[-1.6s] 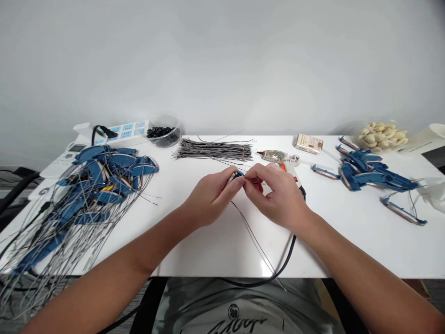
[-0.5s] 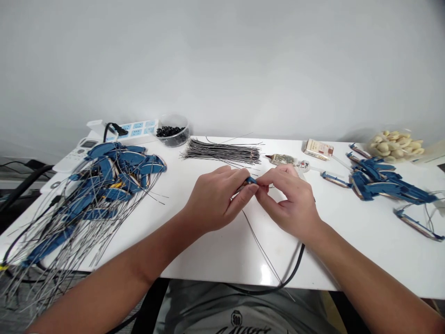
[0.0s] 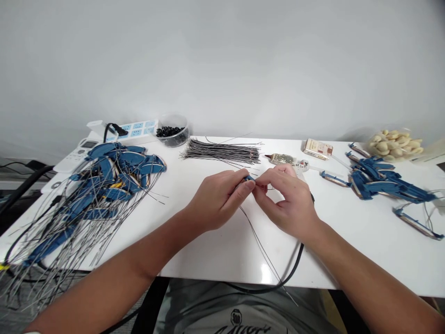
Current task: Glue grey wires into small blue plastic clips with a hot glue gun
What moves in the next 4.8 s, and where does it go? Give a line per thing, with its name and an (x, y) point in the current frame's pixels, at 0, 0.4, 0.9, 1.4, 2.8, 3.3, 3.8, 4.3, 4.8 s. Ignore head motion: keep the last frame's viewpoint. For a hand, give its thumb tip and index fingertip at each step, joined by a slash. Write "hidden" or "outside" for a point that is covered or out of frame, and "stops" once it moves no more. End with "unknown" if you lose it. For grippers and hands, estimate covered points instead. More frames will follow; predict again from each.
blue plastic clip with long grey wires: (246, 180) (241, 191) (240, 188) (243, 189) (243, 192) stops
short grey wire: (267, 188) (260, 183) (257, 180) (259, 181) hidden hidden hidden hidden hidden
left hand: (254, 183)/(245, 196) (244, 169)/(248, 196) (247, 167)/(251, 193) (251, 168)/(253, 191) (252, 170)/(250, 200) (251, 173)/(251, 200) stops
right hand: (259, 186)/(261, 196) (255, 185)/(262, 190) (258, 184)/(264, 190) (259, 184)/(260, 184) (260, 188)/(268, 192) stops

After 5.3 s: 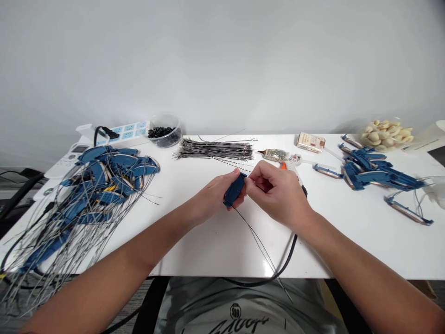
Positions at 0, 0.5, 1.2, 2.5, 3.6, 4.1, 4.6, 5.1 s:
blue plastic clip with long grey wires: (234, 189) (234, 190) (234, 191) (232, 180) (234, 188) (235, 187) stops
left hand: (242, 169)/(243, 197) (242, 169)/(243, 196) (244, 170)/(241, 197) (241, 180)/(228, 193) (237, 176)/(239, 195) (239, 175)/(242, 192) (239, 172)/(243, 192) (236, 170)/(241, 189)
right hand: (251, 184)/(259, 188) (252, 184)/(259, 189) (250, 184)/(255, 187) (248, 183)/(249, 186) (248, 182)/(252, 186) (250, 180)/(252, 184) (251, 180)/(252, 183) (249, 183)/(250, 177)

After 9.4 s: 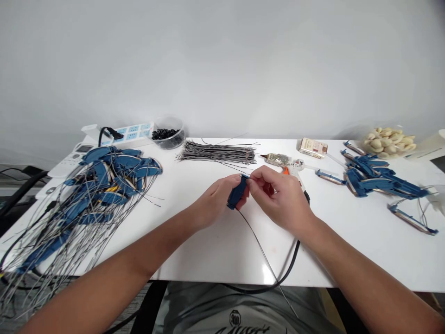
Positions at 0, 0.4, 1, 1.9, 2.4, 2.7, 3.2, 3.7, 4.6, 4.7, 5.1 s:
blue plastic clip with long grey wires: (237, 192) (236, 189) (238, 189) (233, 183) (225, 176) (217, 171) (214, 168) (212, 166) (235, 185) (238, 187) (239, 189)
short grey wire: (251, 179) (252, 179) (252, 177) (249, 173) (251, 170) (253, 171) (302, 143) (282, 155) (248, 174) (251, 175) (253, 177)
left hand: (241, 176)/(245, 197) (240, 172)/(246, 195) (242, 174)/(247, 195) (234, 166)/(245, 185) (224, 161)/(237, 176) (213, 156)/(229, 170) (208, 154)/(224, 167) (206, 152)/(222, 165) (238, 169)/(247, 188) (240, 171)/(248, 190) (241, 173)/(249, 194)
right hand: (253, 184)/(255, 189) (253, 184)/(252, 186) (254, 182)/(253, 186) (253, 181)/(255, 181) (260, 175)/(260, 174) (258, 183)/(258, 178) (295, 149)/(297, 163) (282, 172)/(305, 183) (251, 179)/(250, 183) (254, 179)/(252, 182) (255, 184)/(258, 188)

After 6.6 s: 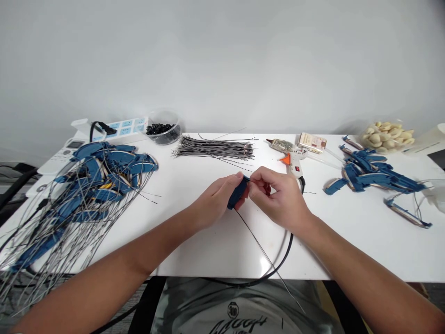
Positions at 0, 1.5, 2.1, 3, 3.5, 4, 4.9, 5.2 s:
blue plastic clip with long grey wires: (238, 193) (241, 192) (239, 189) (242, 184) (243, 184) (242, 184) (246, 177) (248, 174)
left hand: (245, 171)/(243, 201) (246, 176)/(246, 203) (241, 172)/(246, 195) (248, 173)/(256, 186) (248, 175)/(260, 186) (245, 170)/(249, 189) (244, 173)/(252, 184) (248, 180)/(254, 181)
right hand: (254, 188)/(256, 193) (259, 187)/(261, 190) (256, 185)/(256, 186) (249, 189)/(251, 178) (248, 188)/(251, 178) (253, 183)/(251, 177) (258, 168)/(259, 173) (258, 168)/(257, 173)

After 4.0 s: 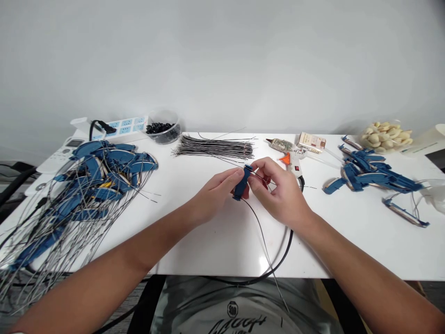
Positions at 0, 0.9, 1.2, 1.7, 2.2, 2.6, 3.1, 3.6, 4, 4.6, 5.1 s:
blue plastic clip with long grey wires: (242, 183) (246, 176) (248, 173) (243, 177) (241, 181) (242, 183) (241, 185) (238, 192) stops
short grey wire: (255, 171) hidden hidden (263, 178) (259, 178) (259, 178) (260, 180) hidden hidden hidden hidden
left hand: (244, 169)/(248, 189) (244, 172)/(251, 183) (248, 179)/(254, 180) (249, 183)/(247, 192) (249, 187)/(238, 196) (250, 192)/(240, 193) (245, 190)/(235, 196) (239, 197)/(238, 202) (239, 199)/(241, 203) (241, 196)/(242, 202) (242, 197)/(236, 202)
right hand: (253, 182)/(251, 176) (257, 167)/(258, 173) (258, 168)/(257, 172) (252, 178)/(251, 180) (251, 181)/(249, 180) (250, 183)/(249, 181) (256, 185)/(250, 181) (249, 189)/(243, 188) (250, 185)/(243, 188) (252, 183)/(249, 185) (250, 185)/(249, 186)

